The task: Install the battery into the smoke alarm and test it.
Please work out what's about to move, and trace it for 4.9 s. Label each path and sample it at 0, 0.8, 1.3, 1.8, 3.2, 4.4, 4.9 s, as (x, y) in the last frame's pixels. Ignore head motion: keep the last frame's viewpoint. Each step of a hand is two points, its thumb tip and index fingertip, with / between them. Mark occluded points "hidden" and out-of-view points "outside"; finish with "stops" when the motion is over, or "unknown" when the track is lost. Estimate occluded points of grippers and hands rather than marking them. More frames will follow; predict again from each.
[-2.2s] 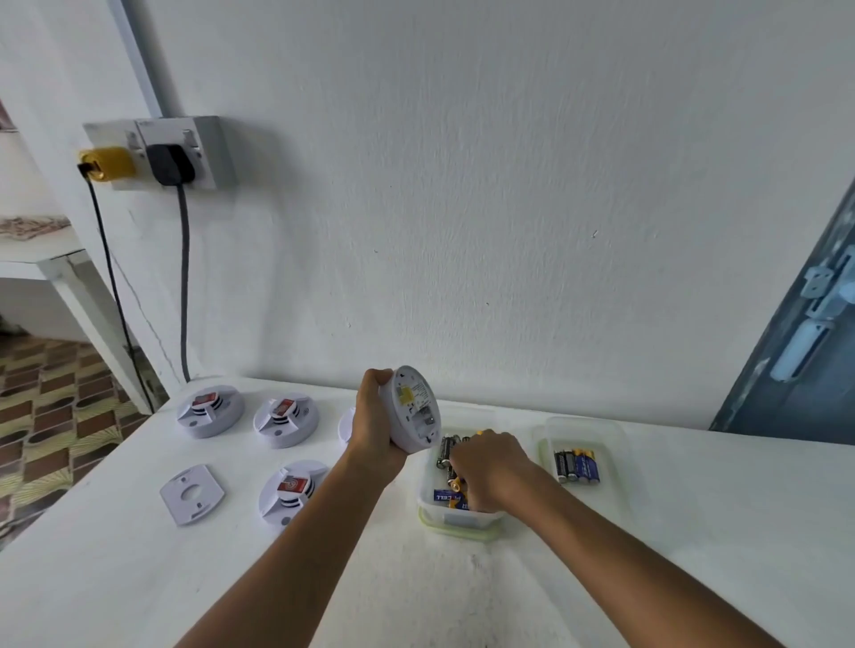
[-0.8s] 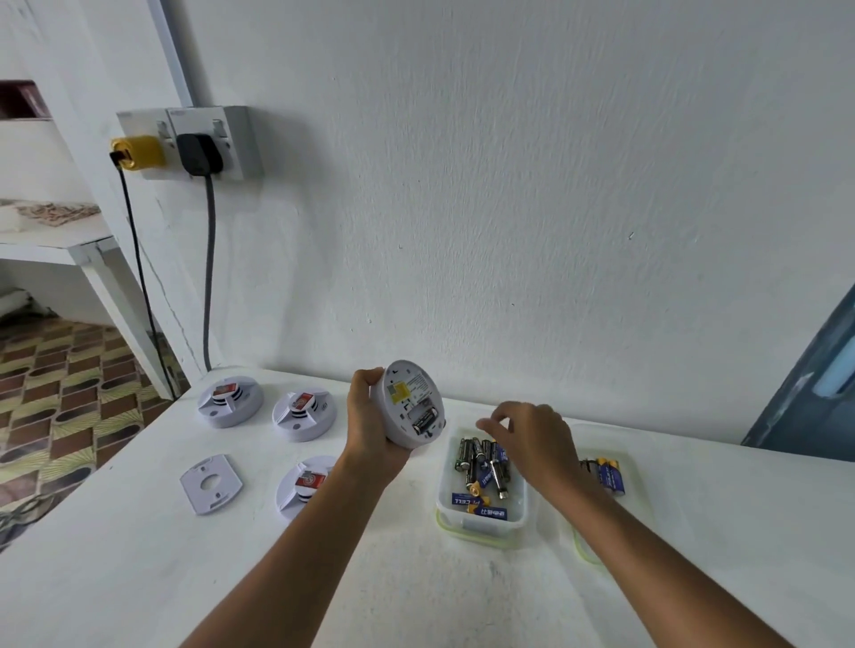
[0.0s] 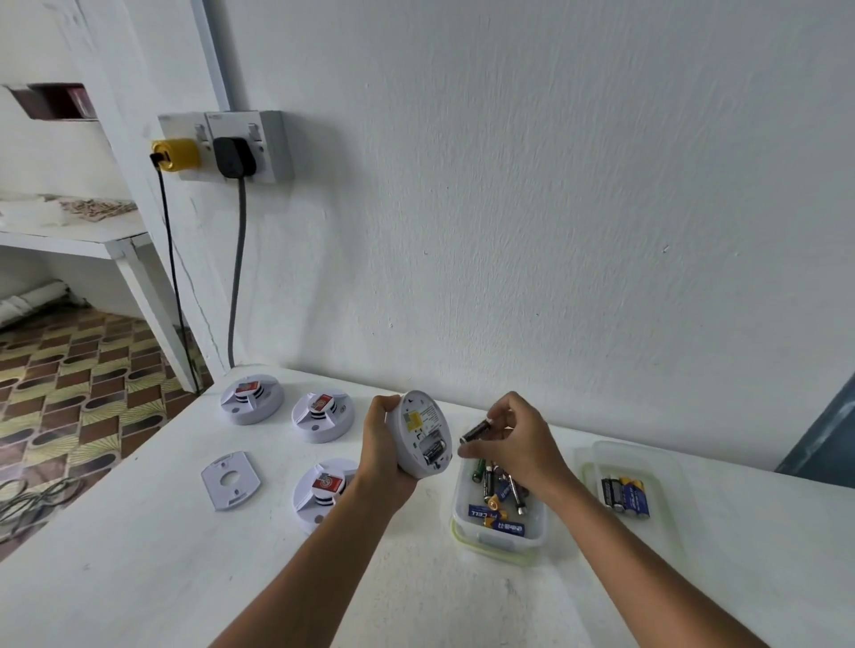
white round smoke alarm: (421, 433) (427, 432) (436, 426) (430, 426) (320, 451) (82, 517) (76, 515)
white mounting plate: (231, 480) (231, 480) (231, 480) (231, 480) (231, 480) (120, 501) (123, 503)
black AA battery: (432, 445) (438, 439) (443, 435) (436, 435) (326, 460) hidden hidden
black AA battery: (476, 432) (443, 448) (447, 450) (435, 451) (330, 474) hidden hidden
left hand: (402, 403)/(429, 407) (409, 400)/(442, 409) (412, 388)/(459, 398) (403, 385)/(454, 398) (300, 413)/(349, 421) (43, 494)/(127, 476) (39, 494)/(125, 474)
right hand: (456, 456)/(488, 424) (434, 440)/(437, 415) (450, 418)/(456, 383) (443, 440)/(440, 390) (346, 440)/(339, 416) (80, 522)/(110, 483) (71, 526)/(120, 479)

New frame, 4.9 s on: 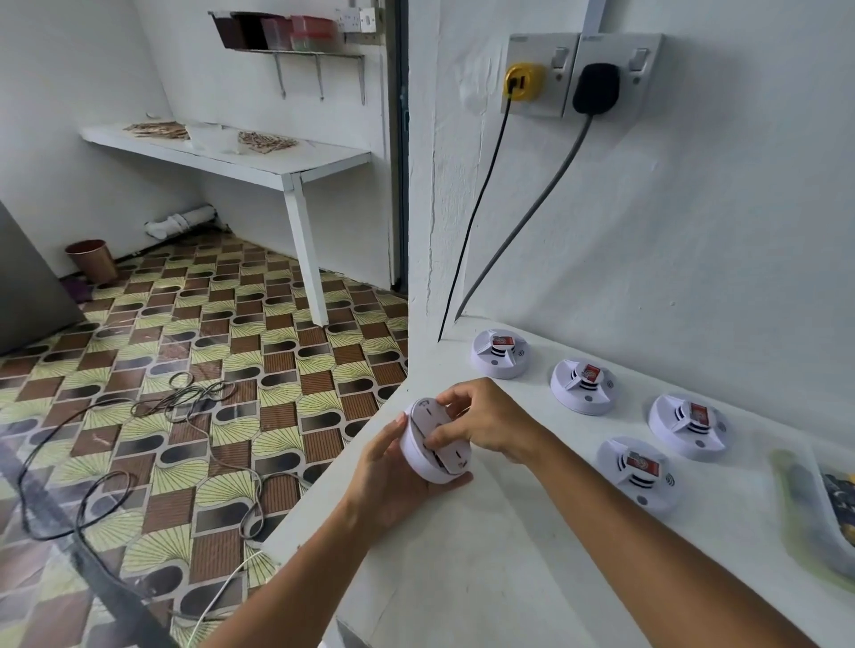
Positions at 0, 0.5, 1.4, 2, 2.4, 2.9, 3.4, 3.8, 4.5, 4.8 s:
white round smoke alarm: (436, 441) (438, 442) (517, 457) stops
left hand: (424, 415)/(454, 409) (429, 419)/(462, 417) (484, 446)/(484, 424) (477, 460)/(479, 442) stops
right hand: (420, 448)/(432, 410) (427, 443)/(449, 424) (526, 473)/(525, 413) (508, 500)/(529, 426) (509, 500)/(530, 427) (509, 498)/(531, 425) (525, 497)/(526, 428) (507, 500)/(526, 428) (518, 499)/(526, 430) (520, 498)/(525, 430)

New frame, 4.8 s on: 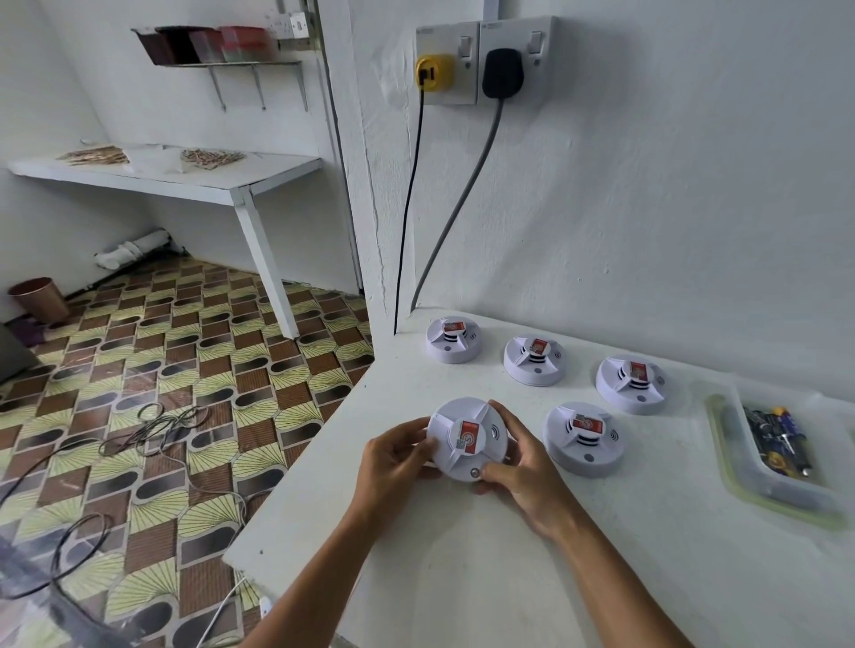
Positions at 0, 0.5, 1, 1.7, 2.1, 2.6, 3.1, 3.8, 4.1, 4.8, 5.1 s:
right hand: (475, 472)/(478, 408) (470, 476)/(478, 407) (467, 463)/(476, 407) (462, 474)/(477, 407) (534, 409)/(482, 402) (531, 409)/(483, 402) (534, 410)/(486, 402) (530, 412)/(485, 403) (527, 412)/(485, 404) (518, 413)/(483, 404) (516, 413)/(482, 403)

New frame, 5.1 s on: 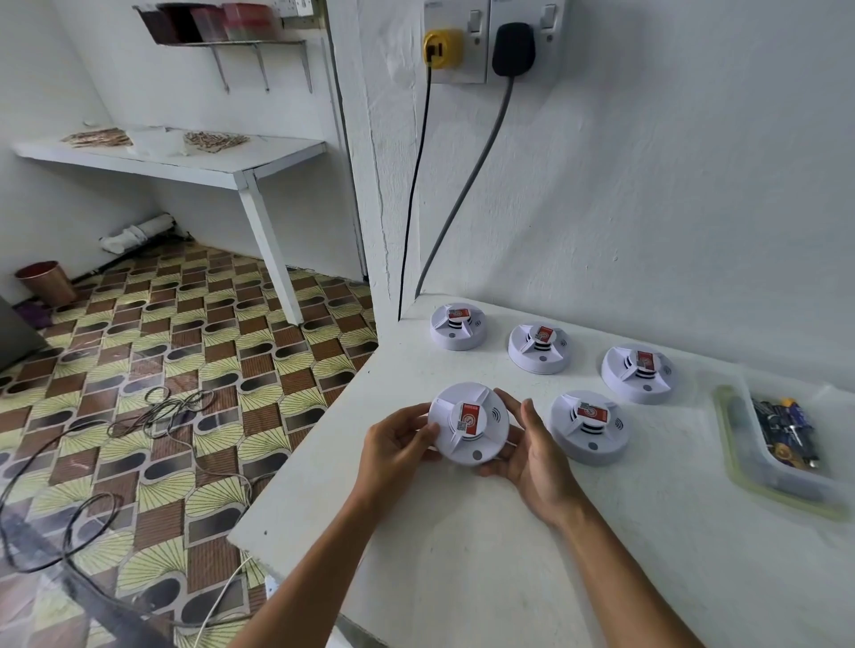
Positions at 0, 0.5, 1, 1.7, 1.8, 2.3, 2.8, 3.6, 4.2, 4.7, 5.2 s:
white round smoke alarm: (468, 422) (467, 422) (468, 423) (481, 391) (486, 384) (487, 395) (481, 397) stops
white round smoke alarm: (458, 326) (458, 326) (458, 326) (458, 326) (458, 326) (458, 326) (458, 326) (465, 324) (474, 301) (471, 305) (406, 311)
white mounting plate: hidden hidden hidden hidden hidden hidden hidden hidden (481, 297) (476, 303) (458, 337)
left hand: (432, 426)/(436, 409) (431, 426)/(436, 410) (431, 427)/(434, 411) (513, 427)/(466, 352) (510, 420)/(474, 346) (498, 425)/(484, 358) (494, 422)/(475, 356) (485, 336)/(470, 295) (462, 272)/(495, 283) (460, 271)/(489, 281) (392, 282)/(418, 294)
right hand: (521, 400)/(486, 390) (519, 401)/(486, 391) (519, 403)/(485, 394) (540, 367)/(501, 367) (527, 366)/(504, 366) (558, 442)/(575, 381) (553, 449)/(566, 387) (520, 367)/(529, 333) (466, 314)/(492, 284) (473, 312)/(492, 295) (469, 324)/(472, 320)

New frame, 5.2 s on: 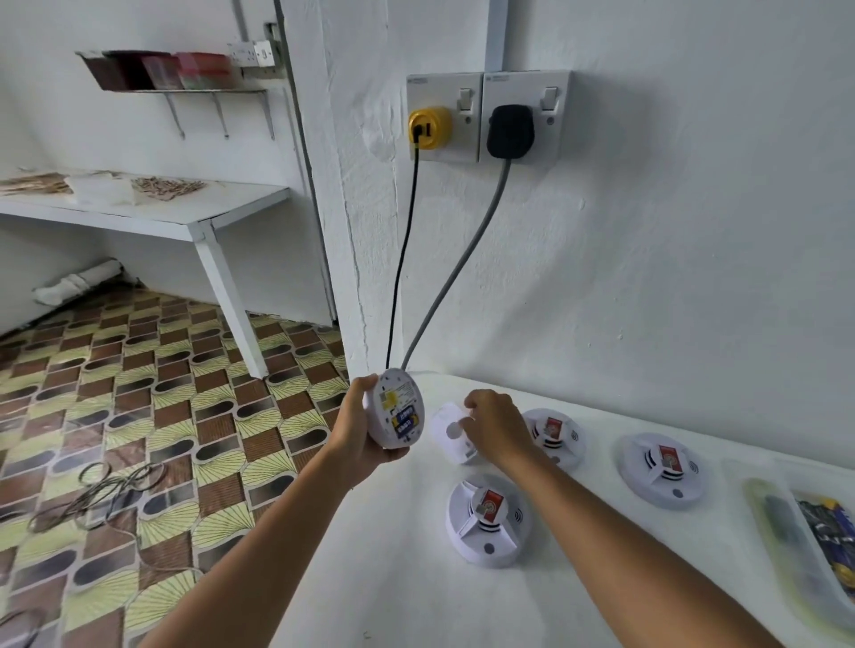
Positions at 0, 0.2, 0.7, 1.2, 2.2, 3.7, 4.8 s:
white round smoke alarm: (394, 409) (431, 401) outside outside outside outside outside
blue and yellow AA battery: (407, 425) (445, 420) outside outside outside stops
blue and yellow AA battery: (402, 415) (436, 407) (819, 455) hidden hidden outside outside
left hand: (377, 381)/(408, 391) (413, 375)/(444, 383) outside outside outside outside (840, 416)/outside
right hand: (467, 419)/(470, 411) (492, 411)/(489, 397) outside outside outside outside outside

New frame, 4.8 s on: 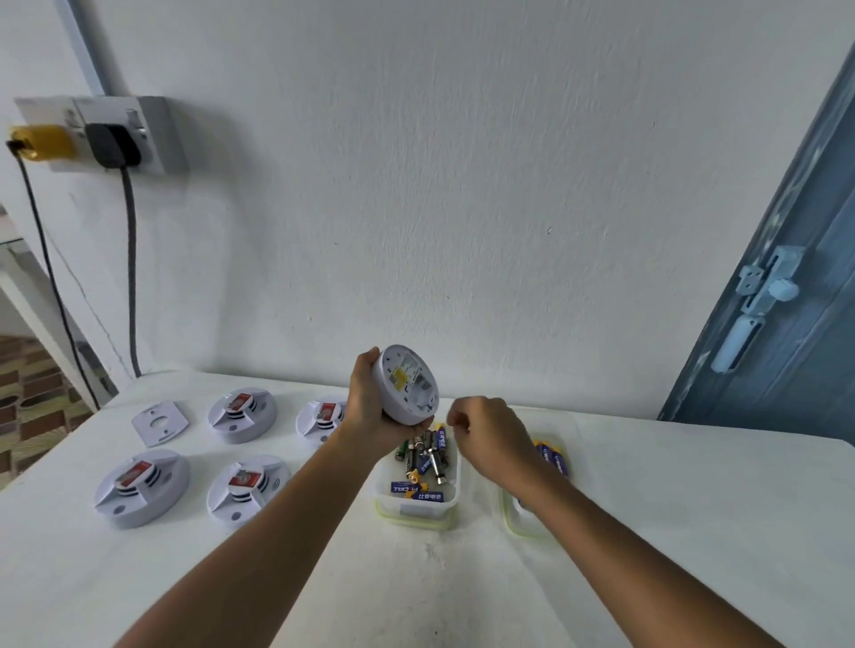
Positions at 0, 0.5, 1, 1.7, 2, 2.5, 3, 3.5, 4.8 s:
white round smoke alarm: (406, 385) (356, 394) (357, 390) (353, 385) (349, 399) (345, 403) (355, 401) (349, 398) (326, 400)
blue and yellow AA battery: hidden hidden (371, 402) (369, 398) (363, 414) (358, 417) (368, 414) (362, 404) (325, 414)
blue and yellow AA battery: hidden (400, 486) (400, 486) (400, 486) (400, 486) (399, 458) (364, 400) (350, 414) (326, 426)
left hand: (385, 355)/(421, 366) (334, 359)/(359, 379) (332, 359)/(376, 367) (330, 350)/(369, 360) (327, 366)/(366, 375) (324, 371)/(361, 381) (329, 368)/(366, 383) (322, 365)/(364, 381) (324, 360)/(368, 384)
right hand: (465, 422)/(449, 421) (401, 438)/(393, 439) (375, 381)/(379, 385) (423, 418)/(408, 414) (429, 476)/(416, 482) (417, 467)/(393, 460) (379, 400)/(379, 390) (344, 415)/(356, 384) (328, 399)/(331, 365)

